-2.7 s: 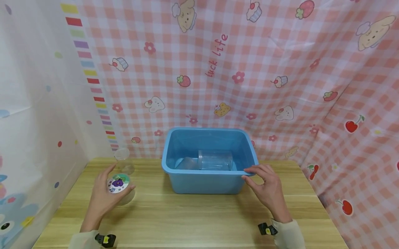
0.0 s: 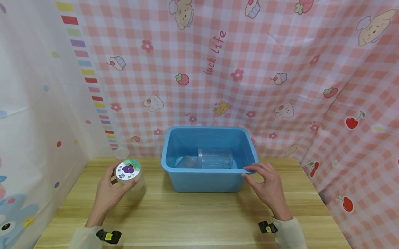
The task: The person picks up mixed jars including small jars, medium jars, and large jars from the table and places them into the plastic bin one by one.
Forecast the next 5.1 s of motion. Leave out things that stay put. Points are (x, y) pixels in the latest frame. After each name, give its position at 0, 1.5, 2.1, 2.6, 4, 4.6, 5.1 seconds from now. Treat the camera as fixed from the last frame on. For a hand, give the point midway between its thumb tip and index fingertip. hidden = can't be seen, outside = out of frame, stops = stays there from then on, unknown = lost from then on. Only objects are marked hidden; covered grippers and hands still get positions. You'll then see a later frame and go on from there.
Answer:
clear jar with grape-label lid: (130, 175) (141, 154) (154, 146) (171, 144) (237, 164) stops
left hand: (132, 167) (144, 149) (157, 144) (173, 142) (177, 143) (167, 137) (160, 136)

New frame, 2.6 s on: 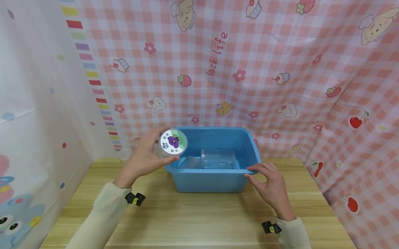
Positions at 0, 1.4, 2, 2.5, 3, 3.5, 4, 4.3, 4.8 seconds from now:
clear jar with grape-label lid: (174, 145) (240, 164) stops
left hand: (176, 143) (180, 143) (170, 138) (163, 136) (154, 136) (146, 138) (137, 141) (132, 143) (128, 146)

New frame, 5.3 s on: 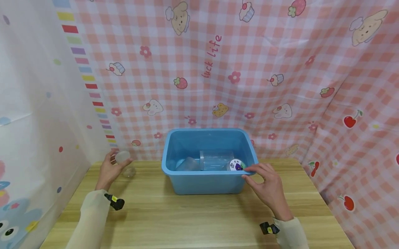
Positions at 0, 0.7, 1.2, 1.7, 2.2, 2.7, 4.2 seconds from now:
slim clear plastic jar: (126, 164) (126, 164) (129, 163) (136, 157) (144, 149) (147, 146) (173, 141)
left hand: (126, 152) (128, 155) (130, 154) (138, 147) (145, 140) (150, 137) (173, 129)

